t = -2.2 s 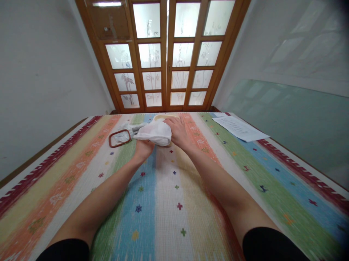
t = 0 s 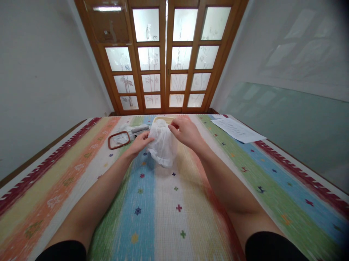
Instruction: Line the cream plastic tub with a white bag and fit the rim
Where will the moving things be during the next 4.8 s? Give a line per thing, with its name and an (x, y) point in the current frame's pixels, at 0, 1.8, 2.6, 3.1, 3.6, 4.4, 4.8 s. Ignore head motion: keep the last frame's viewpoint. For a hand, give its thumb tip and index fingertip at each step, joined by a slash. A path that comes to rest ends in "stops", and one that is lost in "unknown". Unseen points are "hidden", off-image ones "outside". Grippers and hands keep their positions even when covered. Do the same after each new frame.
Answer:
white plastic bag: (162, 144) (173, 146) (167, 138) (164, 133) (160, 140) (160, 133) (160, 133)
cream plastic tub: (166, 122) (160, 131) (157, 127) (157, 126) (158, 125) (159, 137) hidden
left hand: (155, 138)/(154, 138) (171, 157)/(180, 168) unknown
right hand: (170, 125)/(172, 130) (160, 133)/(160, 131) (161, 132)/(159, 131) unknown

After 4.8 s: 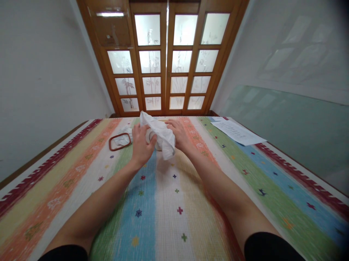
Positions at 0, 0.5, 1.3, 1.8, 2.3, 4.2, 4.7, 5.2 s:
white plastic bag: (161, 135) (164, 141) (169, 149) (169, 151) (173, 146) (180, 134) (173, 147) (165, 161)
cream plastic tub: hidden hidden (158, 128) (159, 131) (161, 133) (164, 135) (167, 145) (171, 122)
left hand: (155, 136)/(153, 129) (163, 142)/(164, 140) (151, 130)/(154, 138) (171, 148)/(164, 140) (170, 152)/(173, 152) (163, 152)/(167, 146) (166, 152)/(168, 144) (149, 138)/(149, 132)

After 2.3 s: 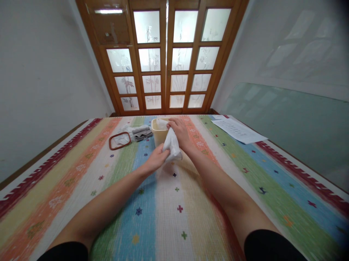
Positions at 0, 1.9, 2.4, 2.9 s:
white plastic bag: (172, 145) (180, 132) (173, 146) (165, 160)
cream plastic tub: (161, 132) (164, 134) (167, 144) (171, 121)
left hand: (170, 151)/(173, 150) (162, 150)/(167, 145) (166, 151)/(168, 143) (148, 137)/(149, 131)

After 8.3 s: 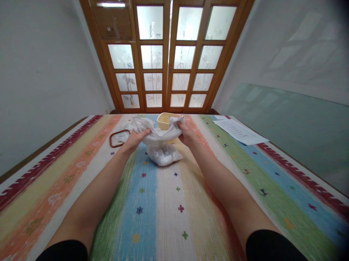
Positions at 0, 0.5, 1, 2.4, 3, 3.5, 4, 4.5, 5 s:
left hand: (152, 130)/(151, 125) (151, 127)/(153, 134) (147, 125)/(145, 131) (161, 142)/(161, 137) (160, 131)/(163, 130) (158, 128)/(161, 133) (163, 133)/(160, 130) (157, 126)/(164, 130) (158, 128)/(164, 135)
right hand: (174, 121)/(174, 120) (168, 124)/(168, 125) (176, 120)/(166, 121) (165, 129)/(167, 131) (161, 133)/(157, 125) (164, 129)/(167, 131) (159, 142)/(160, 142) (162, 140)/(160, 141) (168, 128)/(175, 133)

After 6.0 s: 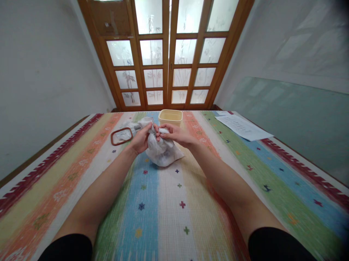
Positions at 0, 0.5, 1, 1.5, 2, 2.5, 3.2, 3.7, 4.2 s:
white plastic bag: (162, 149) (162, 148) (160, 149) (162, 149) (161, 150) (162, 147) (163, 144) (157, 142) (147, 145)
left hand: (154, 122)/(157, 131) (153, 122)/(155, 131) (148, 122)/(151, 129) (156, 126)/(164, 127) (160, 128)/(163, 129) (151, 121)/(156, 132) (156, 126)/(156, 127) unknown
right hand: (161, 136)/(159, 131) (160, 133)/(162, 133) (159, 134)/(161, 131) (157, 129)/(159, 135) (160, 130)/(160, 131) unknown

